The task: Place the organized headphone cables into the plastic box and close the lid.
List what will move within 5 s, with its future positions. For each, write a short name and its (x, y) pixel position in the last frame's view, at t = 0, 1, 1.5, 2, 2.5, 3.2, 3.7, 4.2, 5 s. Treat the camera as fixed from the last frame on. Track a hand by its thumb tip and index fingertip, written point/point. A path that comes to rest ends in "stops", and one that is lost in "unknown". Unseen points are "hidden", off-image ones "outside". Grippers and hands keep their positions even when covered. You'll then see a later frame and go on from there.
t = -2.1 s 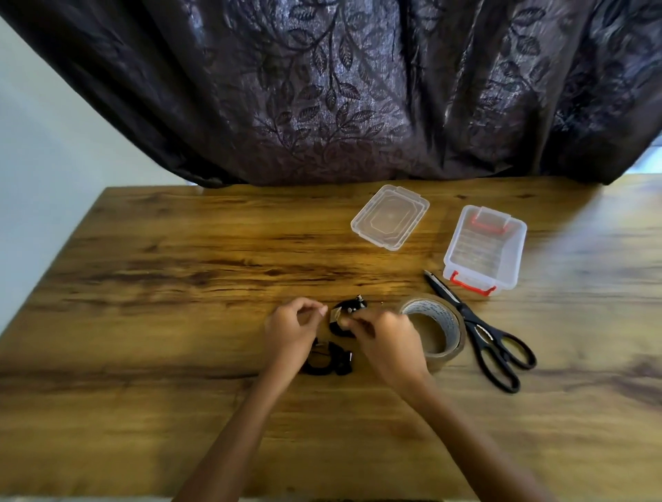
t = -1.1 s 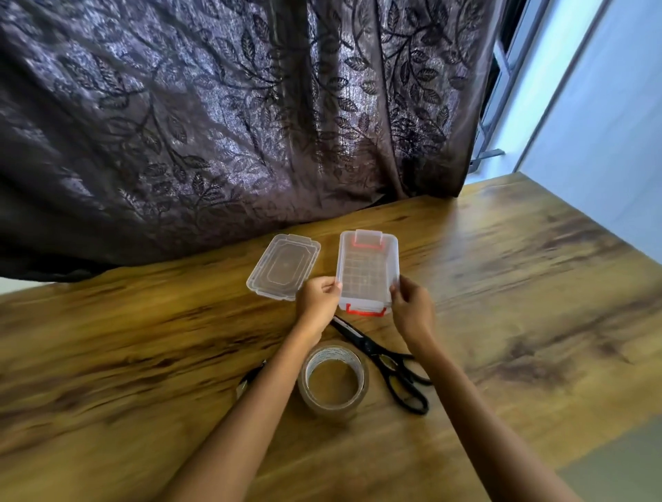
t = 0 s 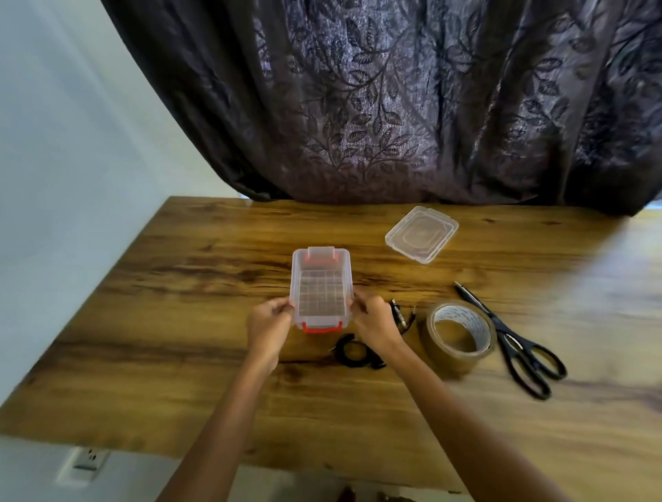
coiled black headphone cable: (401, 317) (379, 295) (314, 292) (310, 302) (321, 303) stops
coiled black headphone cable: (358, 352) (358, 352) (358, 352) (358, 352) (358, 352) (369, 341) (325, 265) (316, 279) (322, 278)
right hand: (347, 302)/(338, 295) (382, 296)/(382, 283) (326, 298)/(319, 286) (327, 305)/(311, 307) (361, 299)/(362, 290) (373, 330)/(375, 320) (340, 254)/(343, 256) (339, 267)/(331, 262) (423, 265)/(420, 259)

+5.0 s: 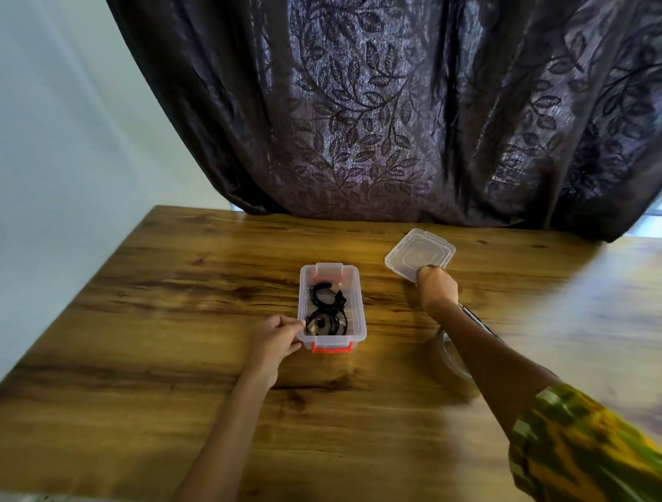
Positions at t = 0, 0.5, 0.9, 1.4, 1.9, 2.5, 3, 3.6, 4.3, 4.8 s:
clear plastic box with red latches: (332, 307) (333, 307) (330, 311) (332, 311) (332, 311) (332, 311) (332, 309) (331, 309) (337, 313) (343, 316)
clear plastic lid: (420, 256) (402, 229) (349, 290) (333, 301) (331, 303) (331, 303) (332, 302) (331, 301) (337, 306) (345, 310)
left hand: (302, 323)/(302, 324) (303, 323)/(302, 325) (302, 326)/(302, 325) (297, 311)/(302, 327) (310, 313)/(303, 327) (311, 314)/(310, 328) (308, 260)/(305, 279) (307, 258)/(309, 270) (284, 305)/(270, 294) (348, 301)/(344, 277)
right hand: (426, 284)/(422, 278) (436, 227)/(434, 226) (389, 247)/(380, 256) (358, 258)/(352, 258) (365, 290)/(362, 293) (357, 316)/(359, 317) (355, 257)/(355, 269) (352, 256)/(353, 268) (393, 323)/(391, 316) (390, 351)/(384, 338)

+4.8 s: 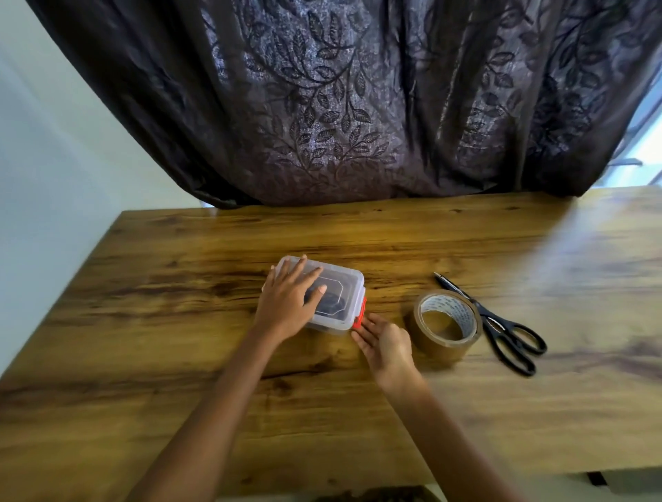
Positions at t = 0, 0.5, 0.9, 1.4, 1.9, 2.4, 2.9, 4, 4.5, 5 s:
clear plastic box with red latches: (321, 299) (321, 299) (320, 300) (335, 298) (340, 302) (339, 302) (339, 303) (344, 282) (485, 233) outside
clear plastic lid: (321, 293) (322, 293) (320, 294) (333, 293) (338, 296) (337, 297) (337, 298) (343, 276) (488, 225) outside
left hand: (324, 284)/(318, 260) (322, 285)/(319, 261) (322, 286)/(320, 262) (325, 290)/(323, 279) (283, 336)/(280, 315) (287, 333)/(286, 311) (316, 323)/(293, 304) (313, 289)/(294, 267) (456, 229)/(437, 209) (645, 217)/(627, 200)
right hand: (370, 328)/(364, 316) (349, 333)/(361, 306) (346, 348)/(359, 303) (376, 295)/(375, 275) (328, 302)/(322, 276) (324, 309)/(320, 284) (321, 311)/(319, 286) (389, 273)/(387, 251) (542, 228)/(540, 208) outside

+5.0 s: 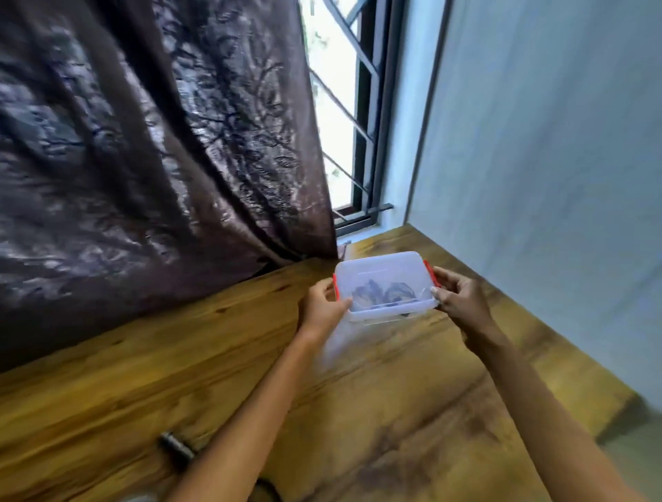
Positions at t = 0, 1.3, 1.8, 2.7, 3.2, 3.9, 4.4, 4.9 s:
clear plastic box with red latches: (385, 290) (462, 270) stops
clear plastic lid: (384, 282) (465, 263) stops
roll of brown tape: hidden hidden hidden outside outside (402, 382) (496, 356) (501, 345)
black scissors: (212, 471) hidden hidden (215, 488) (228, 482) (471, 350) (552, 339) (533, 329)
left hand: (350, 300)/(340, 281) (442, 259)/(432, 240) (442, 288)/(431, 258) outside/(141, 470) outside/(128, 476) (428, 419)/(388, 337) (528, 388)/(479, 317) (531, 372)/(484, 308)
right hand: (432, 292)/(429, 269) (476, 284)/(498, 277) (461, 289)/(476, 284) outside/(245, 454) outside/(246, 469) (472, 387)/(486, 367) (555, 363)/(573, 345) (536, 352)/(555, 335)

